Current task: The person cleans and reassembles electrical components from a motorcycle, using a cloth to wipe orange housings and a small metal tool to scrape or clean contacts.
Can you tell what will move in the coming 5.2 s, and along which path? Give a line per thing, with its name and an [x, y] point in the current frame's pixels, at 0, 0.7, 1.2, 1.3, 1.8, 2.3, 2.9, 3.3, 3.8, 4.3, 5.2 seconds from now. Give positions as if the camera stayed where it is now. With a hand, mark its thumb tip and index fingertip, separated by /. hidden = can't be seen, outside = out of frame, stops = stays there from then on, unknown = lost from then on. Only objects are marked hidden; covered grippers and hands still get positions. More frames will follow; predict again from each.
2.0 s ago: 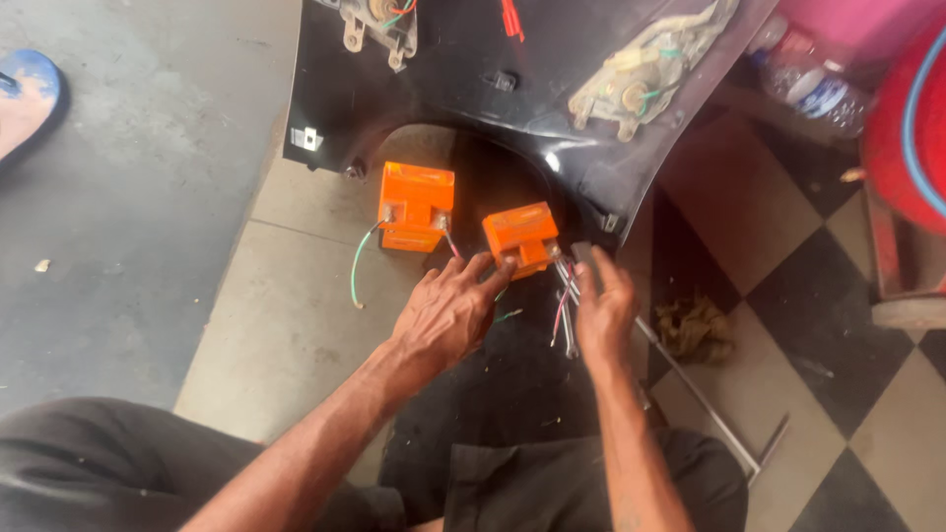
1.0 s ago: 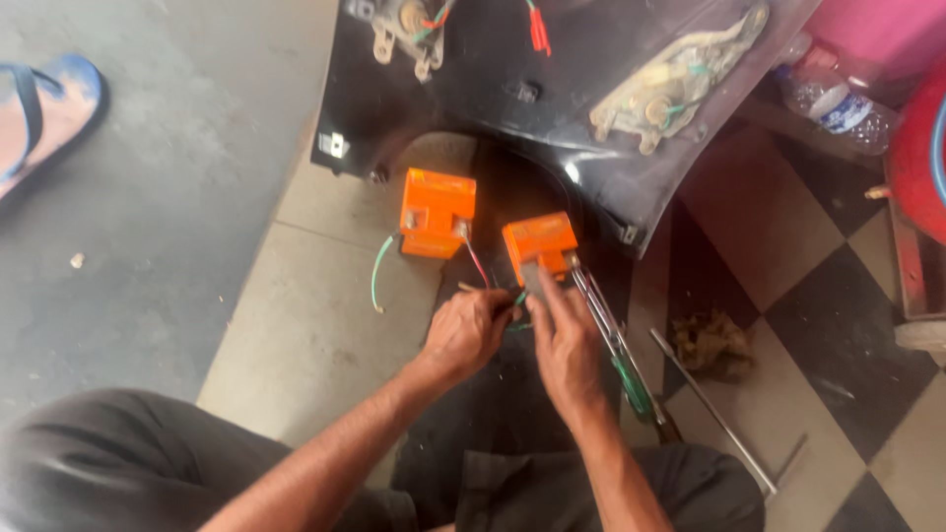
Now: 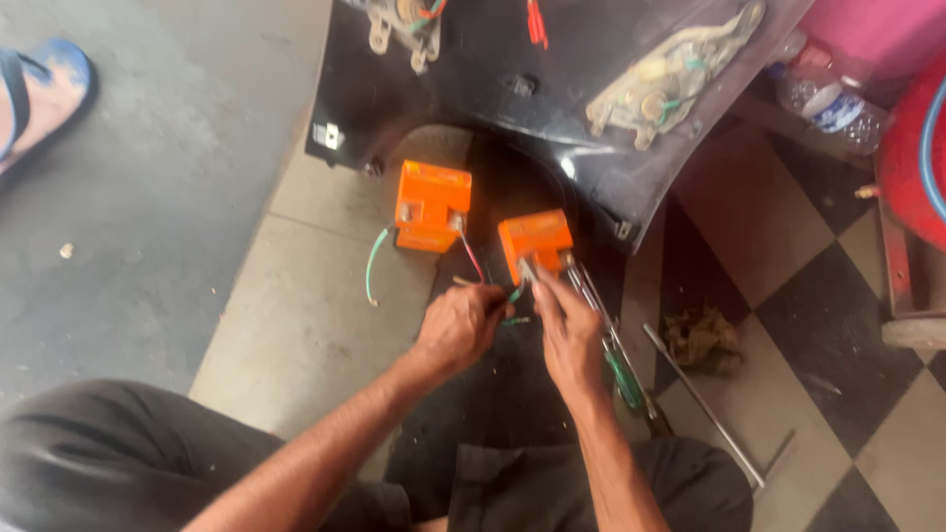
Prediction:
flat metal file: [534, 281] [535, 292] [549, 299] [539, 292] [535, 290] [531, 292] [526, 293] [554, 314] [574, 277] [583, 295] [583, 291]
left hand: [509, 305]/[506, 302] [510, 309]/[513, 297] [519, 311]/[510, 304] [512, 299]/[503, 285] [529, 305]/[497, 211] [524, 306]/[492, 215] [520, 306]/[498, 219] [522, 307]/[497, 219] [526, 311]/[496, 226] [527, 305]/[495, 217] [507, 313]/[503, 257]
right hand: [541, 290]/[541, 268] [539, 298]/[534, 277] [556, 309]/[548, 295] [550, 305]/[541, 293] [539, 299]/[532, 298] [539, 303]/[533, 304] [531, 301]/[527, 298] [566, 324]/[555, 321] [571, 281]/[576, 279] [585, 300]/[586, 300] [584, 302]/[586, 285]

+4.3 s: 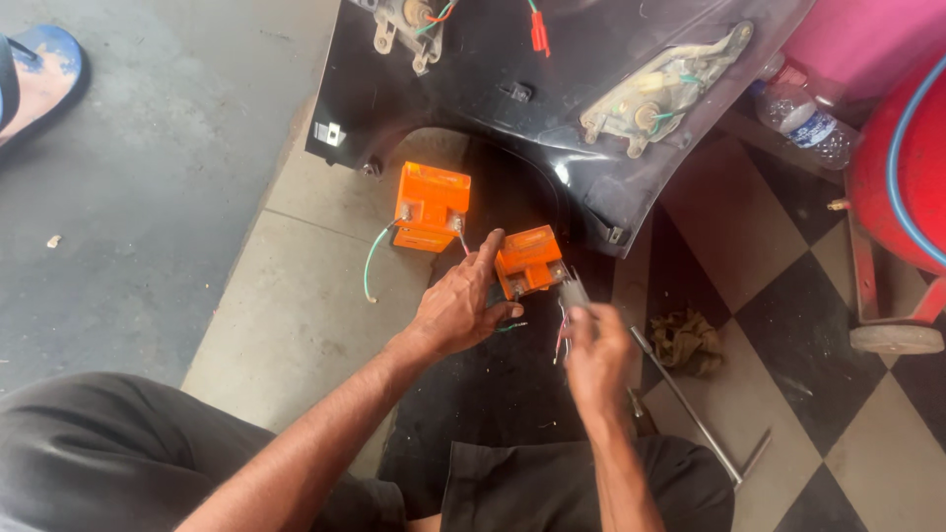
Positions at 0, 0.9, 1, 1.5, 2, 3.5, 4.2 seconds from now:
flat metal file: [576, 301] [577, 297] [573, 298] [569, 309] [569, 324] [480, 226] [477, 223]
left hand: [522, 311]/[493, 223] [502, 318]/[498, 263] [514, 310]/[499, 263] [511, 309]/[490, 261] [511, 318]/[492, 269] [432, 216]/[408, 160] [445, 216]/[410, 164]
right hand: [578, 306]/[579, 306] [578, 308]/[580, 291] [571, 308]/[574, 293] [556, 315]/[560, 303] [576, 340]/[573, 328] [479, 246]/[485, 220] [474, 240]/[482, 219]

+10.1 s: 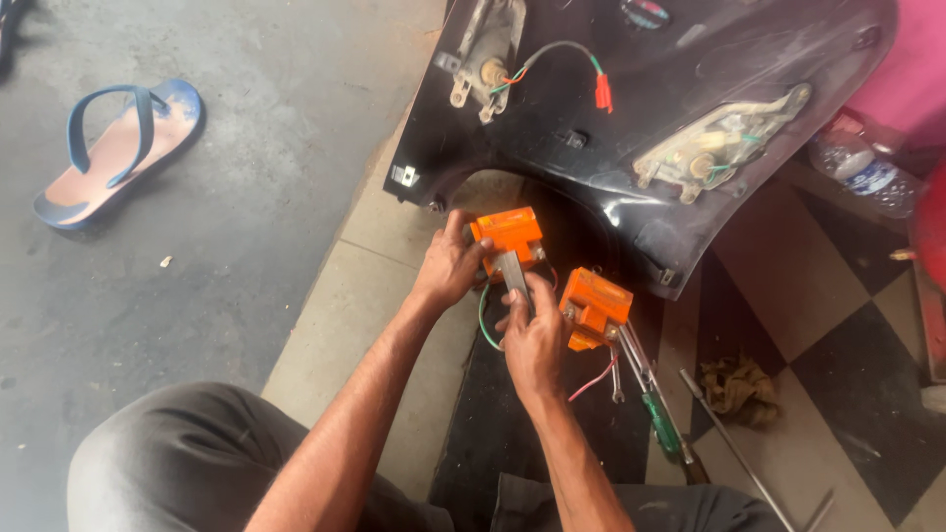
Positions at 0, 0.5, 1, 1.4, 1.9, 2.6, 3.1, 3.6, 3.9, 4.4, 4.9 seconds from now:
flat metal file: [514, 278] [520, 273] [508, 268] [514, 276] [515, 278] [511, 273] [513, 278] [511, 276] [509, 274] [515, 293] [524, 332]
right hand: [514, 295]/[514, 278] [519, 285]/[520, 270] [509, 285]/[509, 271] [516, 287]/[511, 276] [514, 287]/[514, 276] [507, 281]/[507, 273] [512, 285]/[511, 277] [507, 286]/[507, 278] [507, 282]/[509, 275] [516, 304]/[515, 295] [532, 342]/[525, 336]

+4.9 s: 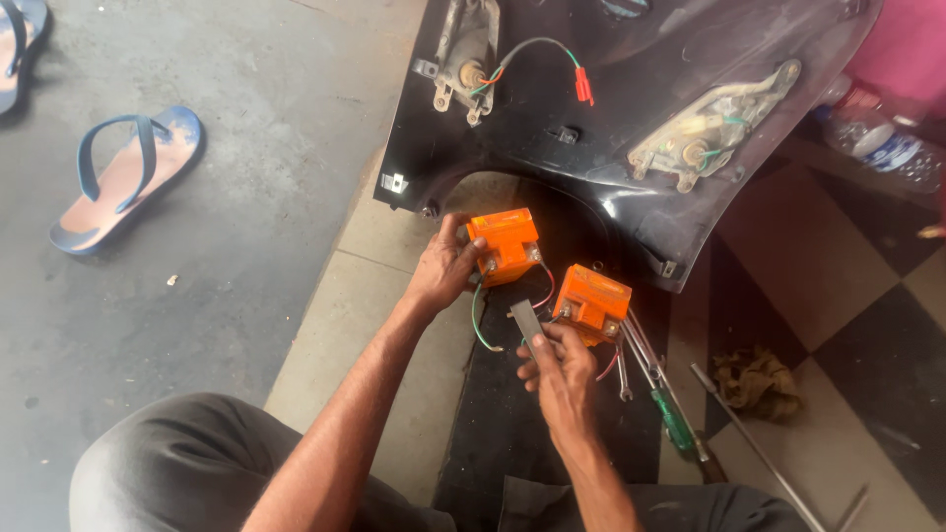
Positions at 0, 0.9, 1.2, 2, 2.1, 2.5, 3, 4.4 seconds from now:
flat metal file: [531, 327] [662, 338] [629, 341] [583, 345] [578, 346] [577, 339] [573, 344] [561, 348]
left hand: [483, 238]/[471, 217] [485, 289]/[479, 217] [530, 320]/[533, 254] [554, 352]/[573, 275] [557, 349]/[575, 274] [551, 339]/[572, 276] [550, 345]/[572, 280] [535, 344]/[572, 282]
right hand: [539, 336]/[533, 331] [668, 345]/[663, 339] [634, 346]/[626, 341] [578, 357]/[587, 327] [576, 357]/[587, 326] [572, 351]/[587, 318] [567, 350]/[590, 317] [558, 360]/[580, 326]

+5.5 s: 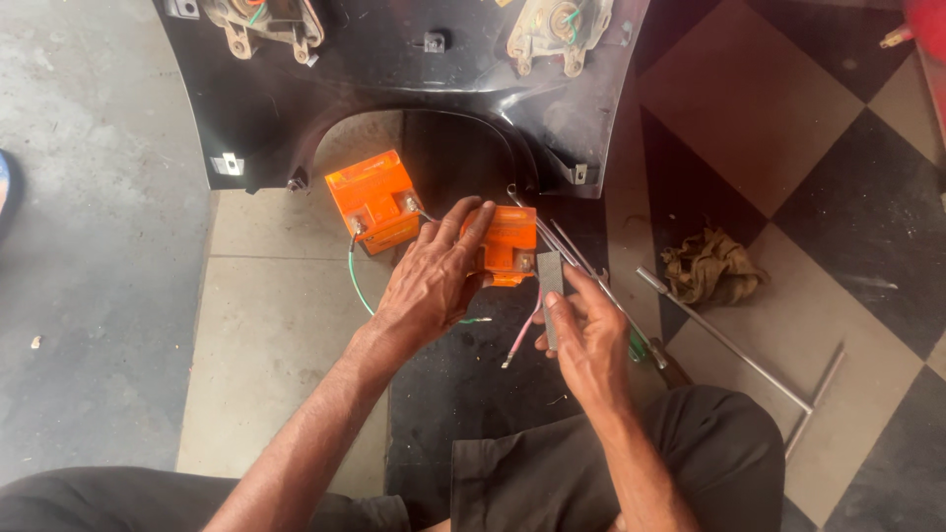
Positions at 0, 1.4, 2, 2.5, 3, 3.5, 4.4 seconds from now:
flat metal file: [551, 290] [543, 275] [542, 279] [569, 283] [552, 287] [544, 278] [539, 272]

